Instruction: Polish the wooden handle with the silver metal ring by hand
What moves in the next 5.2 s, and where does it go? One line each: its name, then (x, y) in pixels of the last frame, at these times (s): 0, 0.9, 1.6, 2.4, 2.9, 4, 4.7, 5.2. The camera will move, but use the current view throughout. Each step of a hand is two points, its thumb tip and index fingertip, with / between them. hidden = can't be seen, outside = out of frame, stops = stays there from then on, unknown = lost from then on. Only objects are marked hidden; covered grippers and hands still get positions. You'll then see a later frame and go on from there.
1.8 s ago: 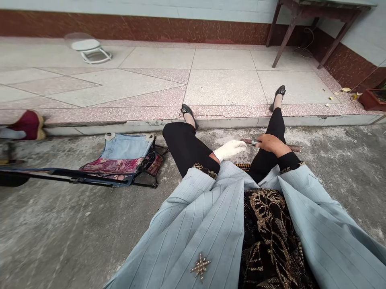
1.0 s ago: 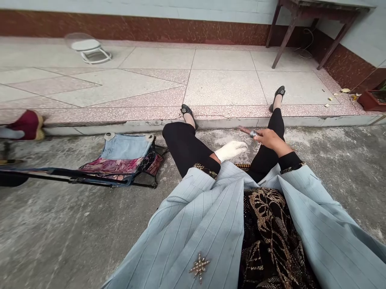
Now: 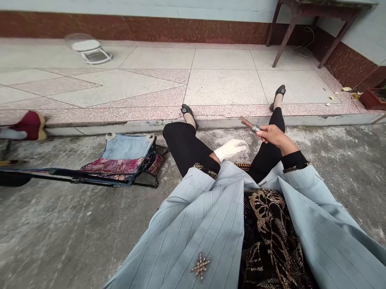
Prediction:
wooden handle with silver ring: (255, 129) (248, 127) (251, 128) (252, 154) (255, 126) (255, 124) (255, 130) (256, 131)
left hand: (247, 148)/(246, 152) (248, 147)/(247, 151) (244, 142)/(244, 148) (247, 143)/(248, 145) (246, 147)/(244, 149) (252, 150)/(250, 154) (247, 138)/(249, 142) (245, 142)/(243, 145)
right hand: (253, 133)/(257, 136) (250, 132)/(250, 134) (254, 133)/(246, 129) (258, 156)/(252, 157) (257, 130)/(254, 128) (256, 128)/(254, 127) (257, 136)/(250, 135) (259, 135)/(258, 135)

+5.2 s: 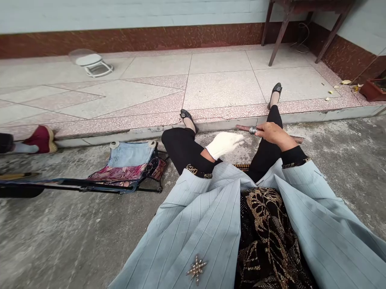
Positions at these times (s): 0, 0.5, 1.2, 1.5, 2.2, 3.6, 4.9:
wooden handle with silver ring: (253, 131) (246, 125) (246, 139) (248, 118) (247, 147) (247, 123) (252, 123)
right hand: (256, 134)/(256, 134) (249, 130)/(249, 133) (249, 143)/(245, 145) (248, 122)/(249, 125) (251, 150)/(246, 151) (248, 128)/(245, 129) (250, 127)/(250, 127)

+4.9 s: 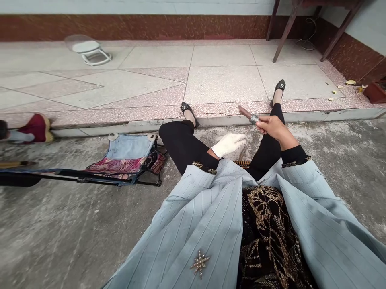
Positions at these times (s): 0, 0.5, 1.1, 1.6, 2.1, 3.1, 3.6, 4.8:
wooden handle with silver ring: (254, 120) (253, 143) (255, 120) (252, 144) (253, 120) (253, 120) (249, 150) (255, 133)
left hand: (244, 141)/(244, 144) (245, 142)/(244, 142) (243, 140)/(244, 144) (240, 138)/(240, 141) (245, 142)/(244, 147) (245, 142)/(244, 146) (243, 138)/(242, 140) (245, 133)/(247, 138)
right hand: (252, 124)/(252, 124) (257, 145)/(258, 147) (254, 125)/(257, 128) (256, 147)/(255, 149) (254, 125)/(252, 126) (253, 124)/(253, 128) (255, 151)/(250, 153) (257, 138)/(251, 139)

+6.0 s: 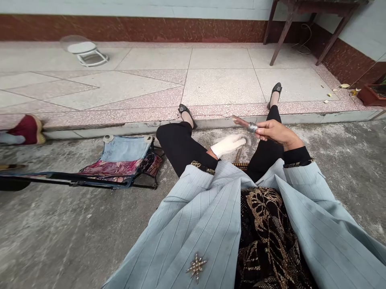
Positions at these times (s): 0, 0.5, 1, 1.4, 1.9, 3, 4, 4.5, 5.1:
wooden handle with silver ring: (252, 128) (252, 134) (253, 135) (251, 132) (254, 149) (251, 135) (250, 145) (253, 134) (249, 131)
right hand: (254, 134)/(255, 138) (253, 136)/(255, 138) (257, 139)/(256, 142) (253, 134)/(254, 136) (259, 152)/(256, 153) (254, 138)/(251, 141) (254, 147)/(251, 149) (256, 138)/(257, 140) (251, 135)/(252, 139)

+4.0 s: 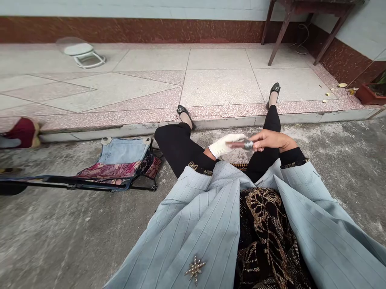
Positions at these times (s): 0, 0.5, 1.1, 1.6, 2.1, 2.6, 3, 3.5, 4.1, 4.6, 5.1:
wooden handle with silver ring: (249, 145) (252, 134) (247, 131) (251, 147) (250, 129) (251, 145) (253, 133) (252, 142) (253, 130) (253, 137) (251, 138)
right hand: (252, 147)/(249, 149) (255, 138)/(256, 140) (250, 135)/(250, 139) (254, 149)/(256, 152) (252, 134)/(254, 137) (255, 148)/(257, 150) (256, 138)/(254, 142) (255, 144)/(260, 146) (255, 134)/(256, 138) (256, 140)/(258, 142) (254, 141)/(253, 144)

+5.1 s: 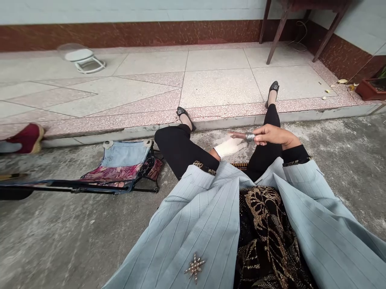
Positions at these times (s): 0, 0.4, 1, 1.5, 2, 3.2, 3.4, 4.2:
wooden handle with silver ring: (250, 137) (253, 127) (251, 128) (251, 140) (247, 136) (251, 123) (253, 124) (249, 137)
right hand: (253, 140)/(252, 143) (255, 130)/(256, 133) (253, 132)/(254, 136) (254, 143)/(258, 145) (249, 141)/(253, 144) (253, 128)/(256, 133) (253, 127)/(255, 131) (252, 140)/(253, 144)

